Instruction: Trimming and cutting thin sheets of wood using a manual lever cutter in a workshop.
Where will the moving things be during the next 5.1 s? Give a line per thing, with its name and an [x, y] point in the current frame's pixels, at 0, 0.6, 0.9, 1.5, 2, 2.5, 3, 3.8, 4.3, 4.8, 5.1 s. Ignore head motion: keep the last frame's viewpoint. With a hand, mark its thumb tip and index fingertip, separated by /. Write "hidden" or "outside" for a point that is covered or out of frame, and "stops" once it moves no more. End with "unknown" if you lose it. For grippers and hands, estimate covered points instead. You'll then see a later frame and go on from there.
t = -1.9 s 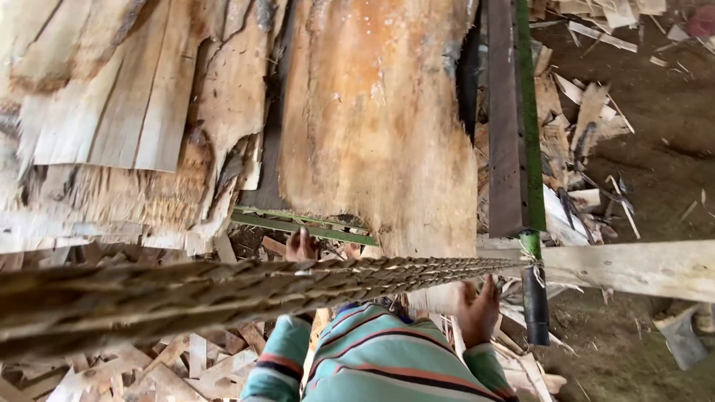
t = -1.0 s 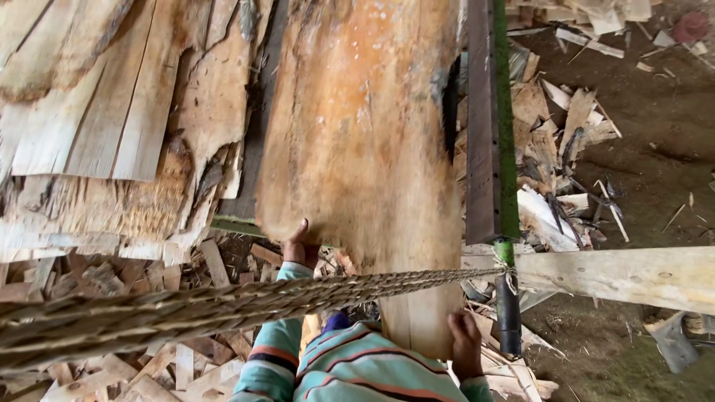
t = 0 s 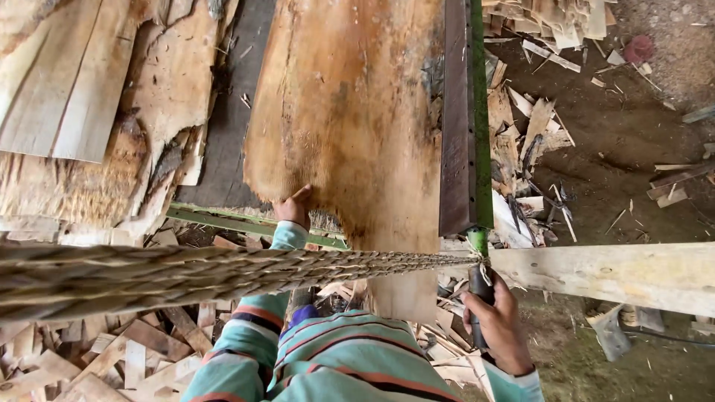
large orange-tan veneer sheet: [349, 95] [346, 93] [342, 94] [345, 94] [312, 114] [323, 123] [327, 135] [332, 134] [285, 88] [143, 110] [193, 121]
green cutter lever with steel blade and black handle: [466, 128] [449, 133] [455, 139] [480, 146] [467, 167] [449, 156] stops
left hand: [305, 191]/[303, 185] [307, 180]/[303, 178] [306, 157]/[304, 157] [312, 142]/[313, 143] [265, 142]/[268, 141] [231, 175]/[253, 185] [241, 151]/[224, 141] [251, 128]/[248, 131] [210, 123]/[211, 118] [205, 217]/[217, 215] [287, 240]/[297, 239]
right hand: [464, 296]/[470, 280] [441, 292]/[453, 277] [465, 296]/[472, 283] [473, 291]/[482, 288] [457, 280]/[448, 271] [374, 264]/[373, 251] [396, 266]/[397, 262] [392, 285]/[402, 273] [386, 274]/[390, 273] [384, 278]/[387, 277] [366, 269]/[363, 268]

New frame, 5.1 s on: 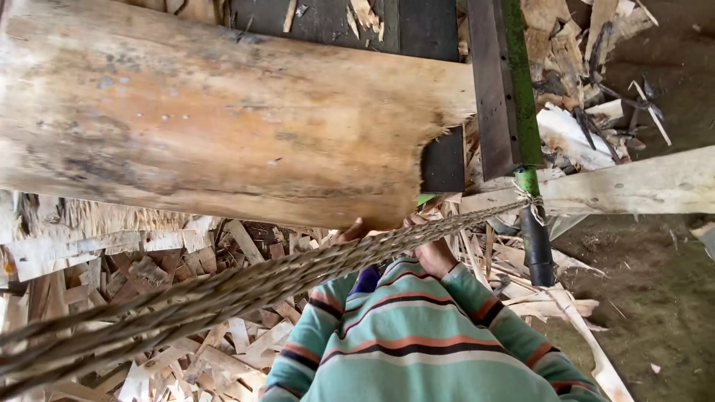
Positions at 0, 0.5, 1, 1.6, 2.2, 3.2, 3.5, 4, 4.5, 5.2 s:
large orange-tan veneer sheet: [212, 117] [197, 135] [217, 129] [234, 124] [231, 91] [220, 173] [198, 160] [203, 155] [227, 173] [262, 187]
green cutter lever with steel blade and black handle: [503, 84] [503, 84] [503, 84] [550, 82] [525, 84] [441, 133] stops
left hand: [327, 218]/[338, 215] [270, 213]/[281, 219] [254, 199]/[263, 195] [304, 188]/[308, 184] [303, 158]/[306, 155] [200, 250]/[205, 243] [206, 252]/[211, 244] [239, 249]/[241, 245] [207, 246]/[210, 246] [215, 251]/[216, 248]
right hand: [413, 233]/[410, 232] [408, 232]/[414, 203] [412, 226]/[418, 202] [550, 226]/[523, 222] [507, 235]/[518, 215] [451, 211]/[476, 182] [452, 201]/[469, 175] [438, 214]/[460, 182] [429, 215]/[453, 193] [426, 220]/[425, 212]

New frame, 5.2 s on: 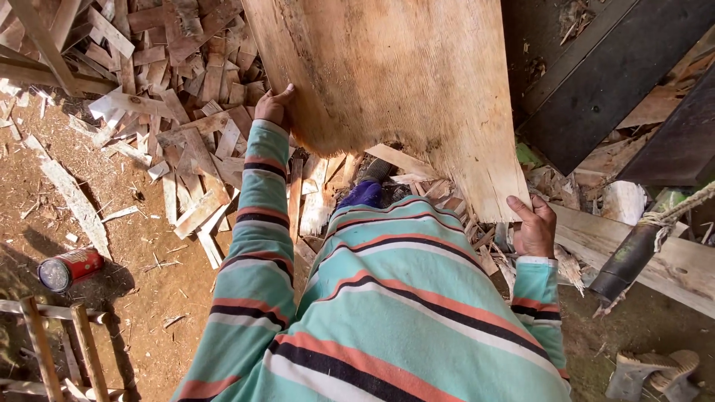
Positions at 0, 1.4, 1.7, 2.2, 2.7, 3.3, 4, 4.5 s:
large orange-tan veneer sheet: [385, 50] [368, 44] [374, 40] [370, 27] [351, 5] outside outside outside
green cutter lever with steel blade and black handle: [681, 145] [681, 145] [681, 145] [681, 145] [681, 145] [681, 145] outside outside
left hand: [290, 83]/[290, 81] [282, 82]/[283, 82] [286, 83]/[284, 83] [282, 82]/[292, 84] [275, 85]/[288, 88] [292, 94]/[299, 97] [426, 116]/[432, 116] [427, 119]/[420, 111]
right hand: [510, 198]/[513, 190] [531, 196]/[535, 183] [533, 197]/[536, 185] [531, 198]/[537, 183] [521, 203]/[525, 188] [552, 209]/[559, 196] [618, 257]/[614, 241] [612, 270]/[620, 254]

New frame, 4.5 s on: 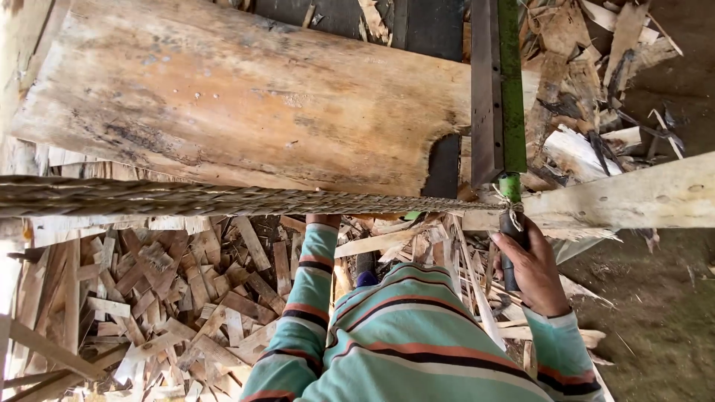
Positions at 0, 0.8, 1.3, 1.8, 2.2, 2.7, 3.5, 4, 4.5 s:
large orange-tan veneer sheet: [240, 106] [241, 84] [238, 85] [237, 84] [251, 74] [251, 74] [236, 118] [226, 190] [25, 197]
green cutter lever with steel blade and black handle: [497, 89] [471, 91] [465, 97] [463, 97] [485, 80] [462, 77] [451, 12] [458, 60] hidden
left hand: [336, 198]/[328, 195] [356, 153]/[359, 157] [358, 148]/[360, 154] [359, 172]/[363, 166] [529, 262]/[550, 231] [507, 276]/[516, 246] [315, 172]/[315, 175] [253, 262]/[244, 258] [85, 295]/[77, 284]
right hand: [497, 236]/[499, 218] [480, 229]/[497, 210] [474, 225]/[494, 210] [474, 226]/[495, 218] [495, 247]/[511, 222] [506, 243]/[504, 231] [505, 217]/[486, 218] [404, 222]/[398, 222] [281, 237]/[268, 244]

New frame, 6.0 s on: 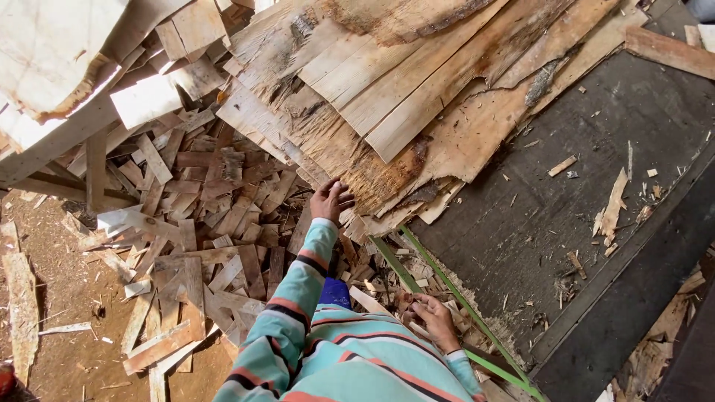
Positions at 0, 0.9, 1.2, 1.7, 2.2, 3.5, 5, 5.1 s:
narrow tan veneer strip: hidden outside outside outside outside [420, 140] [448, 216] [449, 228]
dark ragged veneer piece: hidden hidden hidden outside outside [393, 100] [495, 210] [495, 210]
left hand: [336, 182]/[339, 175] [377, 149]/[369, 156] [382, 144]/[376, 153] [377, 38]/[364, 6] [373, 8]/[363, 13] [402, 237]/[389, 208] [397, 285]/[411, 289] [398, 294]/[412, 298]
right hand: [415, 302]/[415, 292] [411, 233]/[415, 227] [424, 196]/[437, 190] [414, 184]/[434, 176] [408, 198]/[427, 194] [418, 228]/[425, 212] [412, 267]/[449, 256] [414, 265]/[455, 255]

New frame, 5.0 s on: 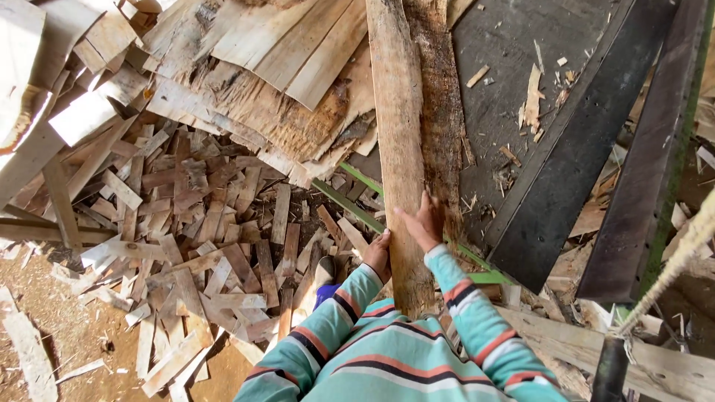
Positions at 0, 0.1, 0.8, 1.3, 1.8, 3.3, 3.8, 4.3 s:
green cutter lever with steel blade and black handle: [654, 168] [654, 168] [654, 168] [654, 168] [654, 168] [651, 235] [619, 238] [631, 233]
narrow tan veneer strip: [399, 134] [401, 142] [376, 137] [530, 130] [521, 186] [598, 199] [602, 210] [578, 211]
rough brown veneer strip: hidden hidden hidden [357, 111] [437, 130] stops
left hand: [385, 229]/[400, 230] [388, 236]/[403, 237] [398, 245]/[419, 249] [301, 196]/[310, 200] [427, 284]/[428, 269] [515, 264]/[517, 232] [519, 267]/[524, 236] [471, 279]/[470, 251]
right hand: [393, 208]/[425, 190] [396, 207]/[430, 187] [399, 213]/[401, 204] [497, 191]/[507, 171] [485, 259]/[487, 253] [583, 361]/[594, 357] [520, 342]/[541, 338] [541, 346]/[560, 345]

